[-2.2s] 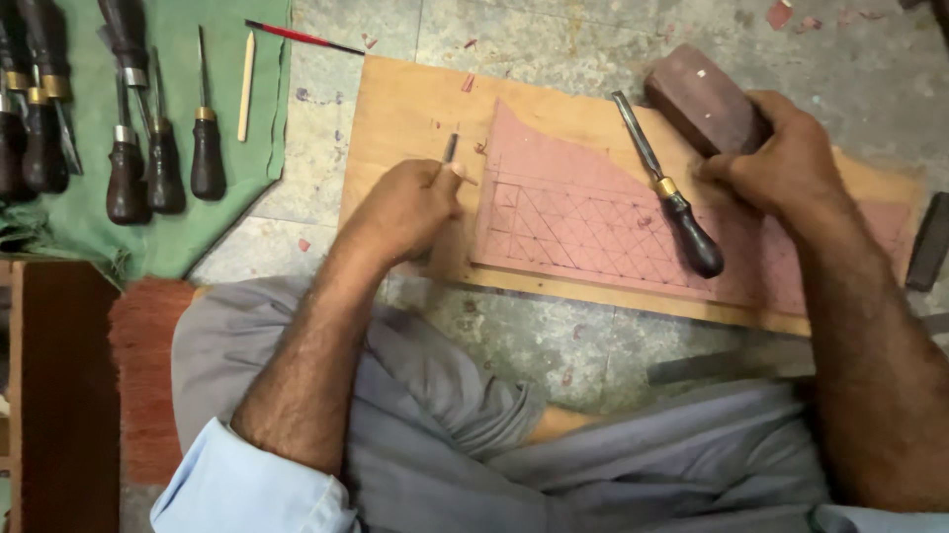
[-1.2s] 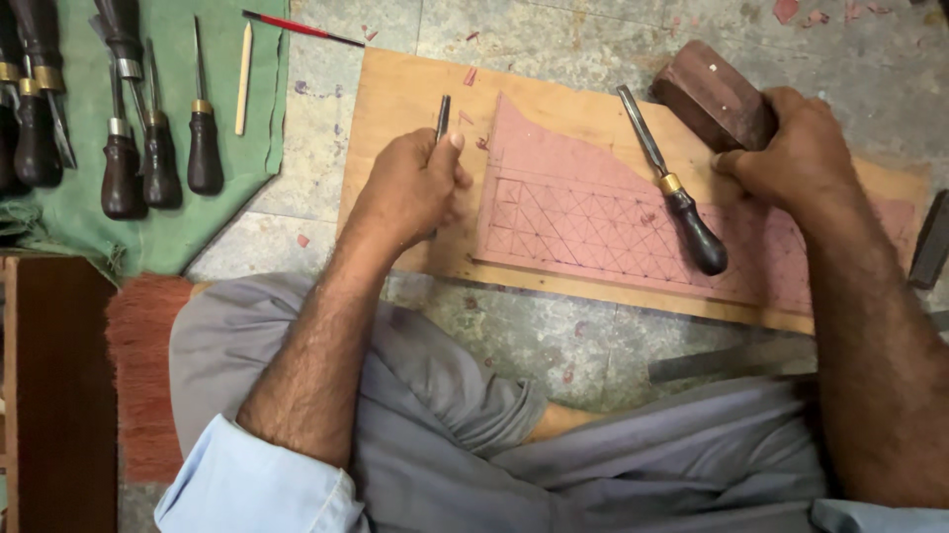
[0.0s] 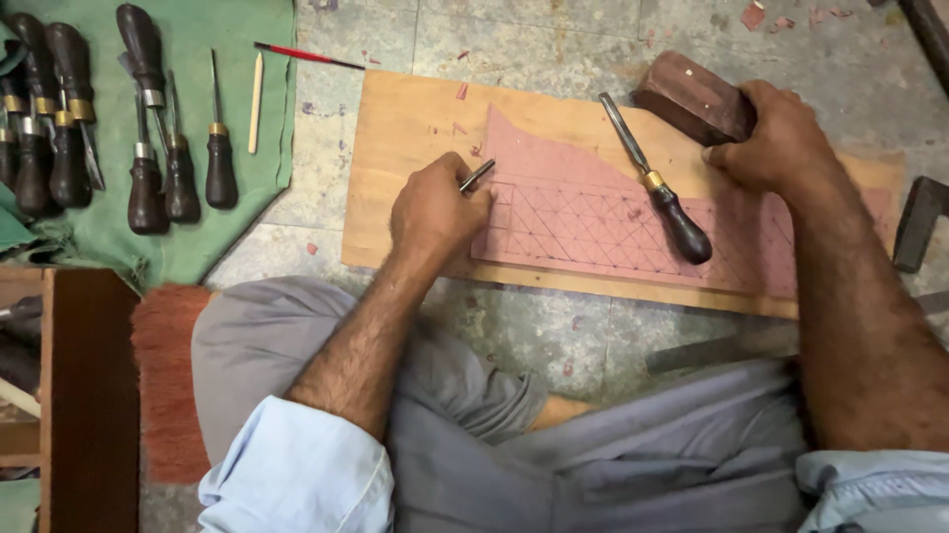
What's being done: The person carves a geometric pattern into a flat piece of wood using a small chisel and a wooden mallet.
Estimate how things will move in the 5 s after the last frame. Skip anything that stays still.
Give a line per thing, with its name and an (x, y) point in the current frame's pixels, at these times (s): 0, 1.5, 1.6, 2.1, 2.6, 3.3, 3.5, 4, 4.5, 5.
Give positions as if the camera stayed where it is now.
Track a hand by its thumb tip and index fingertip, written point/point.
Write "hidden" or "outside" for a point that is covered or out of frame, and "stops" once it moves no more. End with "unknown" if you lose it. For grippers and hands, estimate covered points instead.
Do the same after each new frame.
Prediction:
small flat steel chisel: (464, 185) (460, 193) (459, 192) (460, 189) (464, 189) (471, 181) (474, 182) (477, 177) (487, 183) (488, 191)
dark wooden mallet: (721, 116) (721, 118) (717, 117) (721, 116) (726, 125) (727, 122) (751, 121) stops
left hand: (490, 192)/(464, 188) (477, 213)/(461, 211) (483, 214)/(462, 213) (484, 210)/(462, 211) (482, 196)/(464, 203) (491, 182)/(466, 196) (481, 192)/(467, 201) (484, 196)/(473, 204) (499, 197)/(483, 203) (506, 197)/(482, 210)
right hand: (711, 157)/(741, 96) (707, 143)/(739, 96) (704, 144)/(737, 97) (706, 147)/(734, 108) (718, 143)/(754, 87) (729, 182)/(754, 137) (709, 263)/(746, 191) (712, 298)/(740, 215) (732, 278)/(744, 210) (755, 221)/(747, 157)

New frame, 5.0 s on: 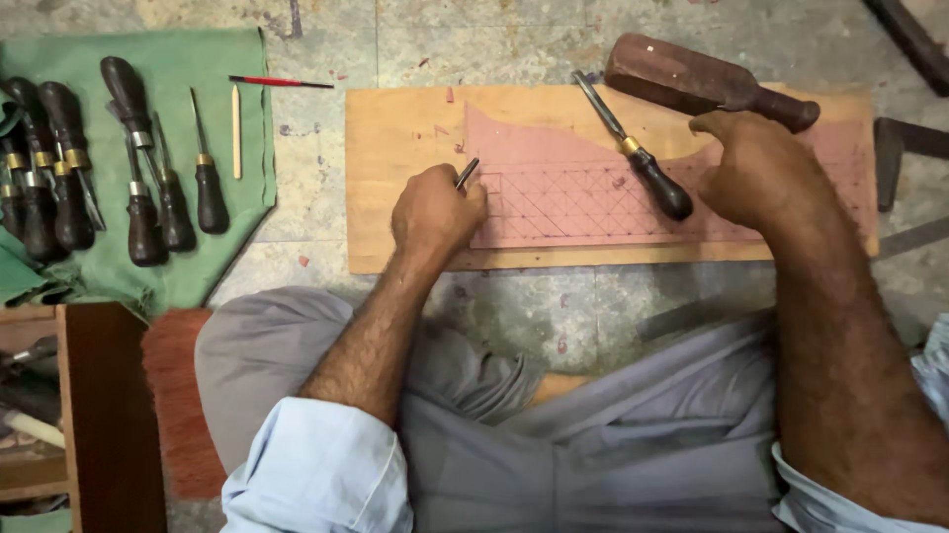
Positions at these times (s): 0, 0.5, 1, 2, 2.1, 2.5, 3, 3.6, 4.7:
small flat steel chisel: (460, 182) (463, 182) (463, 181) (404, 146) (405, 145) (406, 148) (490, 193) (524, 207) (466, 170)
left hand: (478, 185)/(457, 201) (479, 179)/(458, 198) (480, 174)/(460, 197) (440, 123)/(431, 151) (440, 125)/(431, 154) (438, 132)/(432, 154) (486, 206)/(490, 185) (505, 231)/(503, 206) (474, 182)/(475, 165)
right hand: (715, 177)/(701, 118) (679, 176)/(670, 114) (658, 180)/(656, 122) (636, 182)/(640, 135) (634, 182)/(638, 135) (631, 186)/(636, 142) stops

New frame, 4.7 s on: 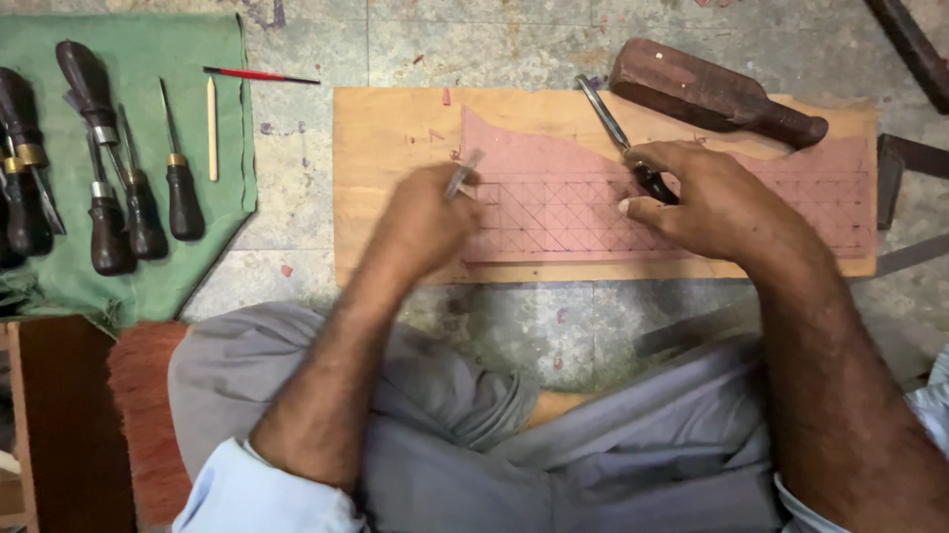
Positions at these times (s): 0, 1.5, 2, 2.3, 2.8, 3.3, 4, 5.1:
small flat steel chisel: (455, 184) (390, 145) (393, 147) (392, 149) (395, 147) (395, 149) (395, 147) (376, 139)
left hand: (464, 198)/(465, 177) (405, 142)/(415, 131) (408, 143)/(418, 133) (409, 143)/(416, 133) (410, 145)/(420, 137) (412, 145)/(419, 140) (410, 145)/(417, 139) (367, 95)/(382, 87)

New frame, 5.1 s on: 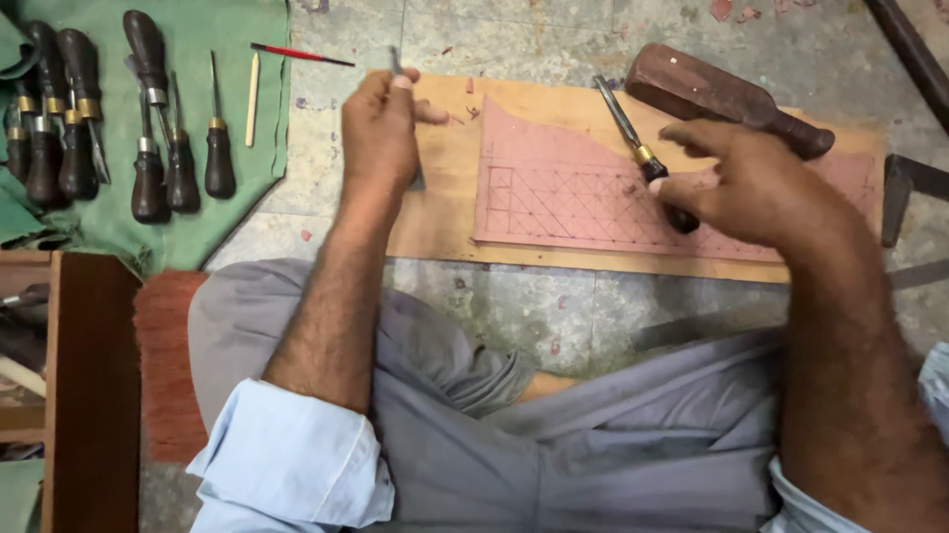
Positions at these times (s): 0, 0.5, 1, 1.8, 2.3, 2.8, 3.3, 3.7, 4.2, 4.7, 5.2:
small flat steel chisel: (406, 121) (393, 140) (418, 180) (440, 201) (442, 196) (443, 195) (446, 199) (440, 196) (445, 196) stops
dark wooden mallet: (719, 99) (719, 99) (700, 99) (622, 73) (448, 98) (447, 112) (437, 117) (427, 91) (433, 91) (434, 97) (446, 99)
left hand: (401, 80)/(415, 75) (364, 126)/(375, 132) (433, 173)/(422, 171) (456, 193)/(443, 192) (459, 192)/(446, 187) (460, 193)/(448, 190) (458, 192)/(450, 190) (458, 191)/(451, 189) (463, 190)/(457, 189) stops
right hand: (665, 195)/(670, 136) (726, 130)/(757, 81) (697, 140)/(739, 101) (614, 102)/(629, 65) (512, 99)/(467, 78) (492, 105)/(441, 76) (485, 106)/(437, 72) (481, 111)/(438, 67) (482, 106)/(441, 64) (483, 105)/(435, 64) (486, 103)/(442, 68)

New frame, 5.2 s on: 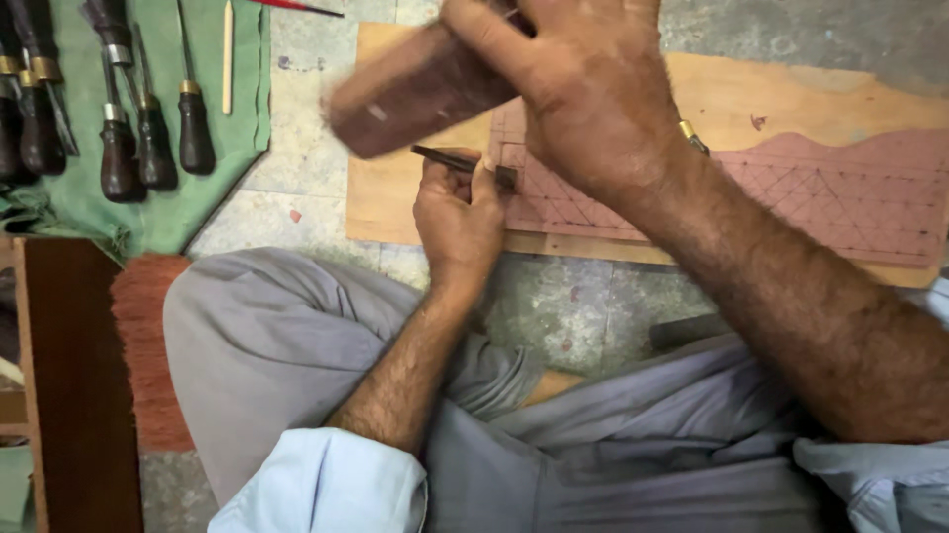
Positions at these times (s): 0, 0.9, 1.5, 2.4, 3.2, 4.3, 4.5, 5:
small flat steel chisel: (464, 163) (446, 170) (452, 170) (457, 168) (460, 158) (503, 143) (482, 147) (494, 141)
dark wooden mallet: (467, 62) (479, 53) (486, 47) (460, 42) (457, 55) (821, 110) (754, 92) (725, 100)
left hand: (489, 161)/(481, 163) (468, 164)/(458, 160) (473, 165)/(463, 161) (477, 164)/(471, 160) (482, 157)/(478, 154) (521, 146)/(514, 138) (508, 147)/(499, 137) (522, 146)/(511, 139)

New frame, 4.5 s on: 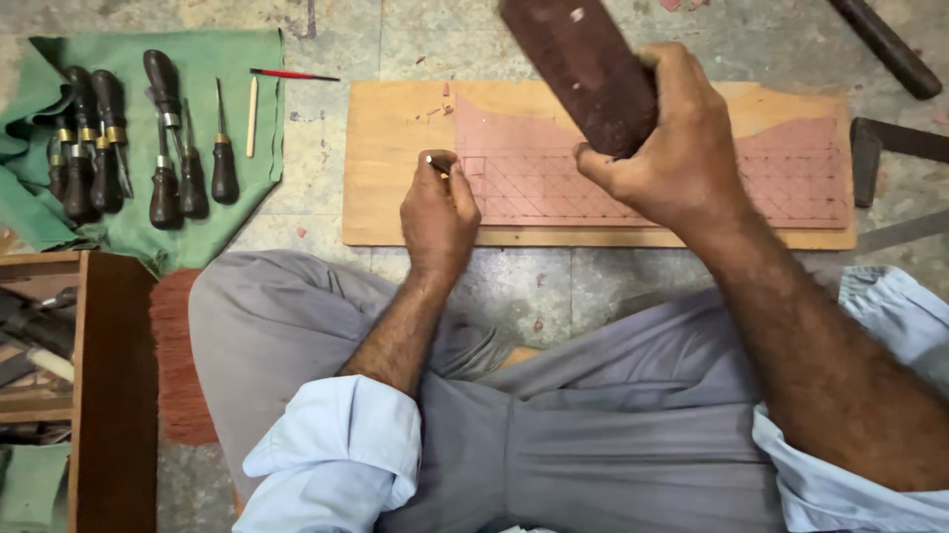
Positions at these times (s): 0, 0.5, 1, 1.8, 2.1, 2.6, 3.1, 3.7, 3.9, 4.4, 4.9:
small flat steel chisel: (442, 169) (450, 164) (452, 163) (477, 157) (465, 155) (465, 152) (478, 156) (485, 156) (474, 160) (430, 156) (433, 167)
dark wooden mallet: (601, 92) (579, 97) (566, 98) (547, 102) (547, 118) (551, 98) (538, 111) (538, 102) (547, 123) (561, 102) (545, 113)
left hand: (461, 167)/(455, 161) (471, 165)/(464, 162) (473, 162)/(464, 158) (488, 171)/(481, 162) (484, 166)/(476, 160) (484, 164)/(476, 160) (490, 169)/(480, 159) (495, 170)/(486, 163) (485, 168)/(477, 159) (447, 152)/(446, 150) (449, 158)/(446, 159)
right hand: (582, 145)/(633, 64) (576, 144)/(617, 70) (574, 137)/(605, 67) (563, 149)/(560, 67) (569, 154)/(556, 70) (565, 136)/(569, 41) (563, 144)/(544, 59) (555, 146)/(551, 60) (574, 150)/(556, 73) (576, 142)/(574, 55) (562, 151)/(549, 68)

